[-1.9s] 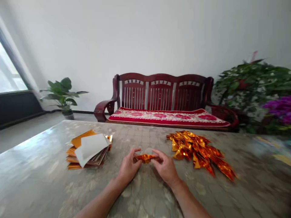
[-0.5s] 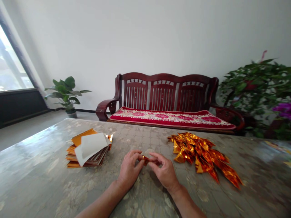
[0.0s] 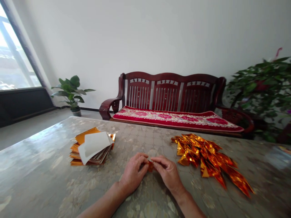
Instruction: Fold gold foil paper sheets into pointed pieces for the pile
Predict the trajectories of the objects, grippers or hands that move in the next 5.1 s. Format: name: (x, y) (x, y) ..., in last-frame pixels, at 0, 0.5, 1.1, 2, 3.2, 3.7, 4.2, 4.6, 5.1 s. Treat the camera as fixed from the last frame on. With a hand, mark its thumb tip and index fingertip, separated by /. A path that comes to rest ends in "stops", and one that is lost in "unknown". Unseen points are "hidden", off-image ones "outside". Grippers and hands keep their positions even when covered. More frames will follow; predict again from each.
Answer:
folded gold foil piece: (150, 165) (150, 169) (149, 173) (147, 169) (149, 166) (150, 167) (148, 170) (149, 167) (147, 165)
left hand: (147, 165)/(149, 168) (149, 164)/(148, 170) (150, 166)/(148, 171) (152, 169)/(150, 171) (148, 165)/(148, 172) (148, 166)/(150, 172) (148, 163)/(149, 167) (147, 162)/(148, 164) (145, 161)/(146, 164)
right hand: (153, 162)/(150, 160) (152, 163)/(150, 164) (152, 166)/(151, 168) (153, 165)/(151, 167) (152, 164)/(152, 168) (152, 164)/(153, 170) (151, 163)/(150, 167) (151, 161)/(149, 165) (150, 161)/(147, 164)

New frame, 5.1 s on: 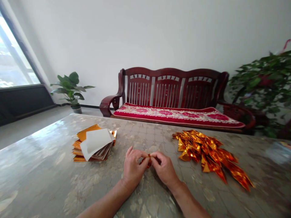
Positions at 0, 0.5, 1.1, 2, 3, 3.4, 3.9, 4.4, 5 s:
folded gold foil piece: (149, 161) (149, 159) (151, 161) (155, 153) (147, 158) (146, 159) stops
left hand: (147, 157)/(148, 160) (147, 155)/(149, 159) (149, 156)/(150, 161) (145, 158)/(148, 148) (143, 156)/(144, 159) (142, 157)/(143, 161) (142, 157)/(143, 160) (143, 160)/(145, 162) (145, 162)/(147, 164)
right hand: (151, 157)/(149, 160) (151, 155)/(150, 159) (153, 156)/(152, 160) (164, 148)/(162, 150) (156, 160)/(149, 159) (153, 162)/(147, 163) stops

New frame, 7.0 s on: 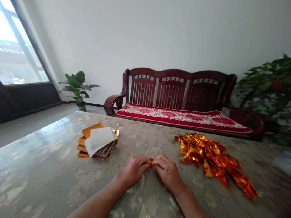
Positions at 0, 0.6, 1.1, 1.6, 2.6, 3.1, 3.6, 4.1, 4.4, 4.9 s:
left hand: (149, 164)/(151, 167) (150, 162)/(153, 165) (150, 162)/(153, 165) (147, 159)/(152, 161) (147, 162)/(149, 163) (148, 164)/(149, 167) (147, 162)/(150, 164) (144, 159)/(148, 162) stops
right hand: (154, 164)/(150, 166) (154, 163)/(152, 164) (154, 162)/(151, 164) (156, 162)/(150, 161) (153, 162)/(150, 162) (153, 163)/(150, 162) (155, 161)/(152, 164) (159, 160)/(152, 160) (159, 161)/(151, 161) (160, 162)/(154, 164)

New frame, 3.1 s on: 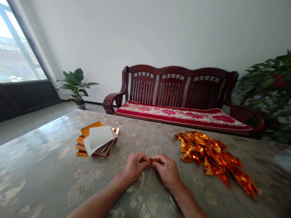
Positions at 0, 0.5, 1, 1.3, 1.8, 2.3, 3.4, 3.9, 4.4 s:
left hand: (149, 162)/(150, 165) (147, 160)/(150, 162) (145, 158)/(149, 160) (144, 158)/(149, 160) (144, 159)/(149, 161) (143, 158)/(148, 160) (142, 159)/(147, 160) (143, 158)/(150, 158) (145, 158)/(152, 157)
right hand: (153, 162)/(151, 161) (155, 160)/(152, 163) (160, 159)/(152, 158) (159, 159)/(151, 160) (161, 160)/(154, 163) (159, 159)/(154, 162) stops

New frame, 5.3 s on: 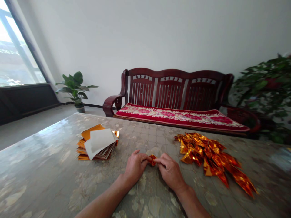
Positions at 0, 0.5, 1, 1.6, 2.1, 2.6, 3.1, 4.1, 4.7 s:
folded gold foil piece: (152, 160) (151, 158) (152, 158) (152, 160) (151, 160) (151, 160) (150, 159) (168, 149) (195, 148)
left hand: (147, 160)/(153, 162) (144, 159)/(148, 159) (145, 160)/(146, 154) (142, 164)/(146, 154) (143, 162)/(145, 160) (143, 160)/(145, 161) (144, 159)/(145, 161) (144, 160)/(144, 152) (144, 161)/(146, 160)
right hand: (158, 161)/(151, 160) (163, 161)/(154, 159) (163, 161)/(156, 157) (163, 162)/(156, 154) (163, 162)/(156, 155) (162, 162)/(156, 157) (160, 162)/(154, 158) (178, 154)/(174, 152) (205, 152)/(204, 152)

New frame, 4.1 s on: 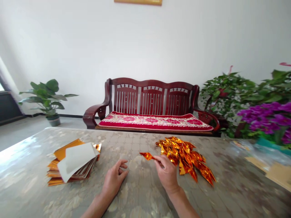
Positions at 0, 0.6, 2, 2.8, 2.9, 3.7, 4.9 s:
folded gold foil piece: (148, 156) (171, 152) (172, 150) hidden hidden hidden hidden
white-backed foil paper sheets: (78, 159) (78, 159) (78, 159) (78, 159) (78, 159) (80, 153) (82, 152)
left hand: (126, 170)/(127, 162) (127, 172)/(129, 170) (127, 171)/(130, 172) (124, 165)/(126, 165) (120, 162)/(122, 159) (88, 163)/(86, 153) (92, 154)/(91, 159)
right hand: (157, 159)/(153, 158) (178, 153)/(178, 154) (178, 151)/(177, 149) (146, 174)/(141, 176) (146, 174)/(141, 176) (147, 172)/(141, 175) (146, 171)/(141, 175)

